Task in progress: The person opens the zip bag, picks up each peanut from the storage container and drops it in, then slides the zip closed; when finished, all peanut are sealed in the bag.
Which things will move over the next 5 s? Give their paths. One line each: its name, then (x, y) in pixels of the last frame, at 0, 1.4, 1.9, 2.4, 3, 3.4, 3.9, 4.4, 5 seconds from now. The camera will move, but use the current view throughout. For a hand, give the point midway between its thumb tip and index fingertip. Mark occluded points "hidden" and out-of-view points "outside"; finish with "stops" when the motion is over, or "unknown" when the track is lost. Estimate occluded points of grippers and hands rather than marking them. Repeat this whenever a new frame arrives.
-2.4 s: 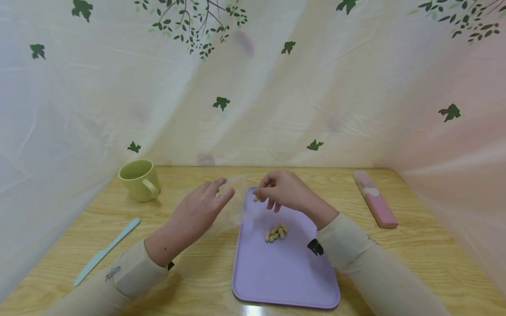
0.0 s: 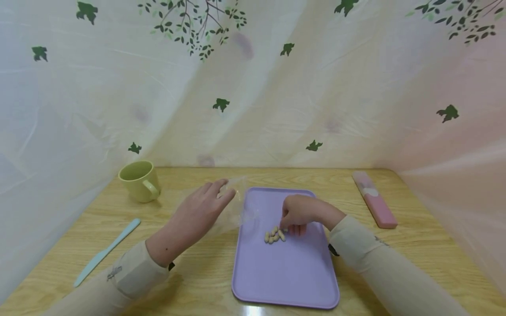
peanut in shell: (285, 230) (254, 200) hidden hidden hidden hidden hidden hidden hidden
peanut in shell: (281, 235) (281, 235) (281, 235) (281, 235) (282, 238) (283, 239) (283, 247) (284, 233) (257, 201)
right hand: (285, 228) (252, 198) (269, 204) (284, 230) (281, 235) (283, 235) (284, 242) (284, 229) (257, 198)

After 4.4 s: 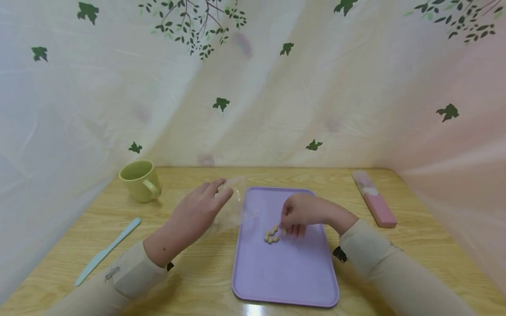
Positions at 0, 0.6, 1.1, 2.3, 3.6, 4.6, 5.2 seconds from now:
peanut in shell: (284, 232) (257, 200) hidden hidden hidden hidden hidden
peanut in shell: (274, 231) (274, 231) (274, 231) (274, 231) (276, 210) hidden hidden
right hand: (283, 227) (257, 197) (251, 196) (278, 226) (273, 209) (257, 193) (268, 231)

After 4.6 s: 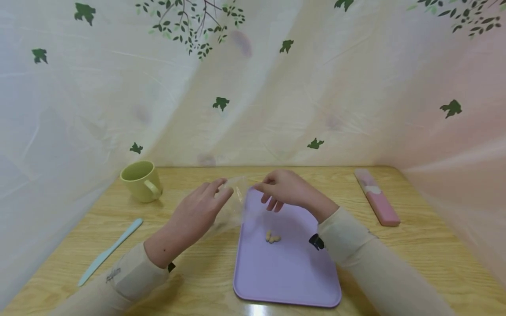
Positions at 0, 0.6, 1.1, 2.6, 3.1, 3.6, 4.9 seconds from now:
peanut in shell: (268, 236) (268, 236) (268, 238) (262, 197) hidden hidden hidden
right hand: (257, 192) (269, 230) (267, 237) (259, 195) (254, 189) (272, 217) (276, 244)

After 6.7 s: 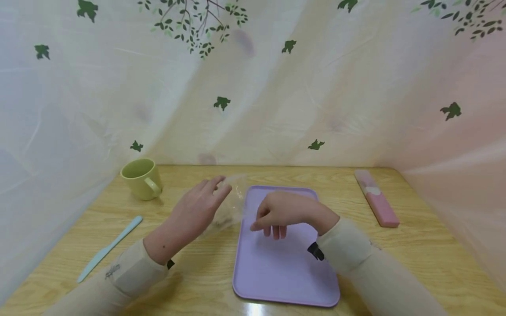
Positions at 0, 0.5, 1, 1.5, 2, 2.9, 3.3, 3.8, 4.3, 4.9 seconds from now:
clear plastic zip bag: (224, 207) (222, 209) (217, 208) (216, 191) (214, 190) (212, 196) (212, 197) (211, 197) (210, 200) (211, 196)
left hand: (222, 191) (233, 181) (240, 169) (202, 144) (188, 148) (206, 166) (206, 168) (210, 170) (211, 175) (205, 157)
right hand: (256, 229) (248, 219) (245, 221) (251, 194) (248, 194) (237, 181) (236, 185) (227, 181) (225, 186) (241, 156)

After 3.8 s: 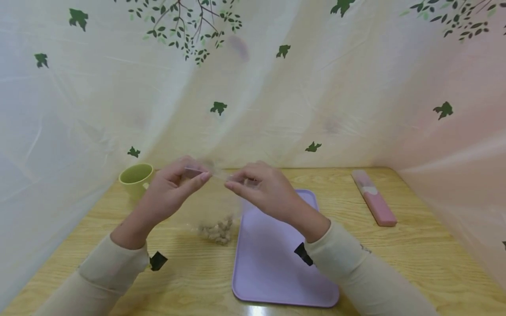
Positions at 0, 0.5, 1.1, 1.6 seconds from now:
left hand: (210, 177) (211, 183) (204, 163) (197, 162)
right hand: (228, 187) (226, 193) (240, 162) (255, 172)

